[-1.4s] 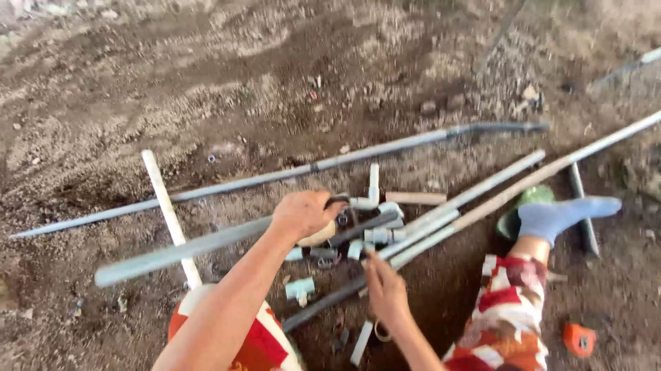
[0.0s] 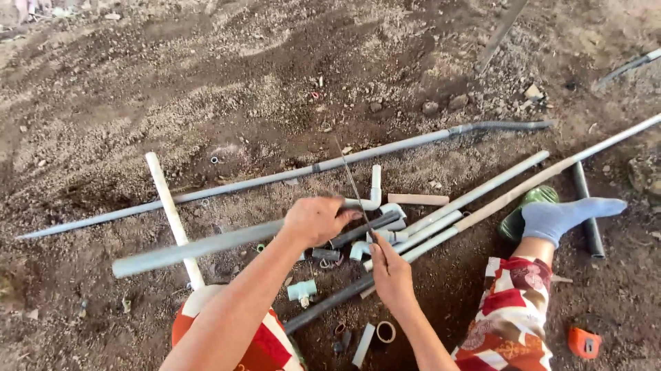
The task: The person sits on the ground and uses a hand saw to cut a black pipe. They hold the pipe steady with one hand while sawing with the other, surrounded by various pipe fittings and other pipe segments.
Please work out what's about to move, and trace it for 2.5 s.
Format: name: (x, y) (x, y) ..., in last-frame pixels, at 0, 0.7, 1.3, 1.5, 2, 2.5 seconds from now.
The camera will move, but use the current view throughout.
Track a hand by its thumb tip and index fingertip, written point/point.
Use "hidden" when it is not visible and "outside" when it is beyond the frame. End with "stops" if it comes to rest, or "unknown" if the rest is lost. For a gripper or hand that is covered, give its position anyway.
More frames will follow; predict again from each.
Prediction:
grey-blue pipe with dark end: (233, 238) (256, 236) (283, 250) (309, 241) (300, 258) (310, 255)
thin hand saw: (358, 201) (391, 203) (407, 261) (462, 199) (384, 246) (381, 248)
left hand: (357, 211)/(333, 217) (349, 194)/(327, 203) (345, 226)/(340, 207) (332, 223)/(336, 226) (347, 219)/(351, 219) (366, 226)/(368, 225)
right hand: (372, 253)/(373, 235) (406, 263)/(398, 245) (407, 293)/(409, 268) (454, 265)/(457, 235) (394, 307)/(396, 278) (398, 316)/(402, 289)

